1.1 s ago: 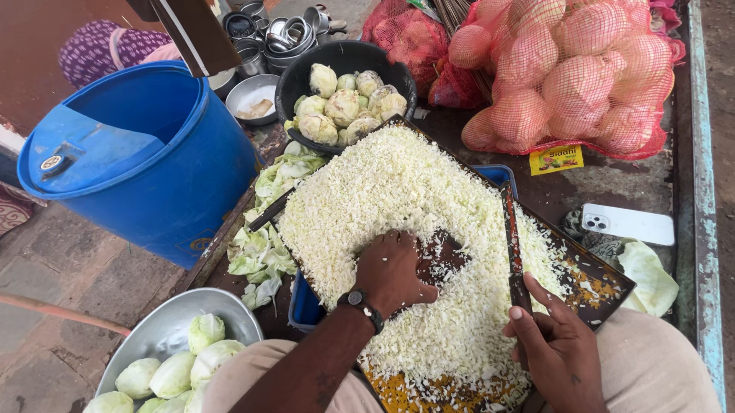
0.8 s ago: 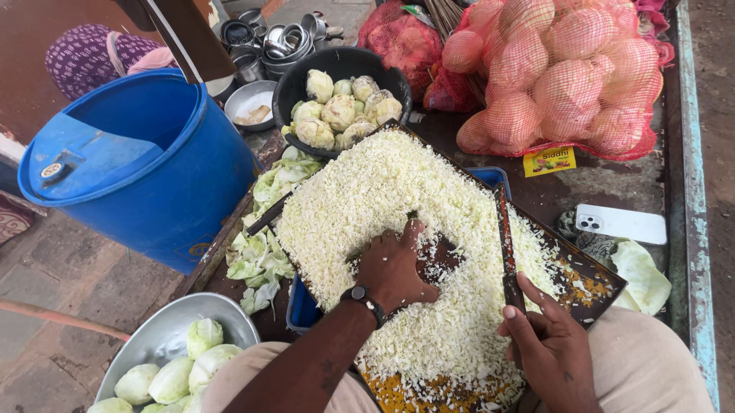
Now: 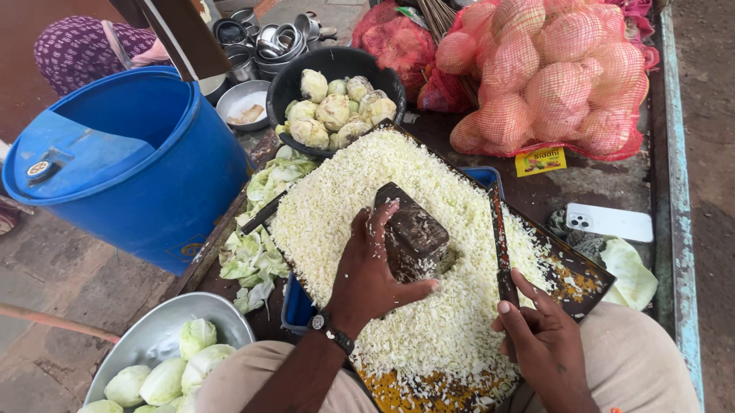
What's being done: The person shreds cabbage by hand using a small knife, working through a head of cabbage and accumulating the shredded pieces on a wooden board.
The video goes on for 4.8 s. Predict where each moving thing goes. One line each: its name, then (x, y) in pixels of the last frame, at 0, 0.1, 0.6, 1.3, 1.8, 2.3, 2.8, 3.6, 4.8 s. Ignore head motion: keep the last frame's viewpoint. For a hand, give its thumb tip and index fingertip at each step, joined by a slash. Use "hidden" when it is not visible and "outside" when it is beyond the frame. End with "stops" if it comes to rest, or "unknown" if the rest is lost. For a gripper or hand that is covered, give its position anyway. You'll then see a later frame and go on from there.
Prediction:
dark wooden chopping block: (410, 233) (407, 235) (387, 227) (322, 219) (321, 230) (316, 224) (302, 233) (306, 234) (422, 240)
knife with dark handle: (503, 264) (498, 264) (497, 274) (421, 311) (452, 202) (368, 141) (407, 183) (407, 233) (538, 270)
pile of shredded cabbage: (408, 247) (408, 247) (408, 247) (400, 252) (413, 248) (439, 233) (416, 242) stops
left hand: (429, 282)/(391, 200) (435, 287)/(387, 206) (417, 265)/(358, 189) (365, 244)/(283, 179) (361, 247)/(285, 187) (348, 242)/(262, 199) (332, 246)/(246, 204) (334, 246)/(251, 203) (414, 283)/(419, 203)
right hand: (503, 308)/(513, 274) (498, 309)/(506, 275) (507, 327)/(510, 288) (438, 373)/(439, 327) (483, 231)/(483, 209) (405, 126)/(386, 124) (441, 182)/(424, 174) (448, 217)/(425, 206) (551, 317)/(539, 304)

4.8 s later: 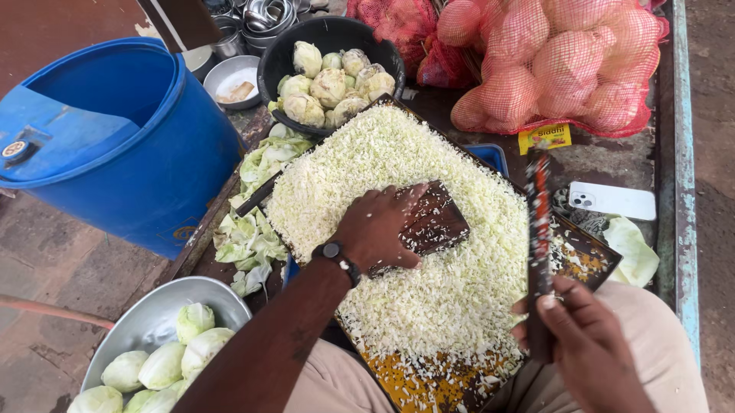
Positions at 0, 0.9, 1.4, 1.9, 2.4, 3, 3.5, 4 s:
dark wooden chopping block: (419, 224) (418, 224) (396, 200) (412, 225) (404, 231) stops
knife with dark handle: (539, 255) (534, 268) (427, 299) (522, 270) (424, 271) (471, 246) (421, 253) (487, 249)
pile of shredded cabbage: (413, 229) (413, 229) (427, 238) (407, 229) stops
left hand: (410, 268)/(417, 185) (417, 260)/(416, 183) (398, 237)/(383, 148) (409, 264)/(407, 193) (366, 217)/(347, 176) (354, 177)/(313, 151) (387, 181)/(339, 134) (406, 255)/(377, 209)
right hand: (551, 302)/(538, 289) (546, 320)/(539, 303) (436, 348)/(438, 314) (531, 319)/(540, 292) (440, 323)/(441, 305) (486, 296)/(493, 260) (426, 302)/(426, 270) (530, 301)/(522, 270)

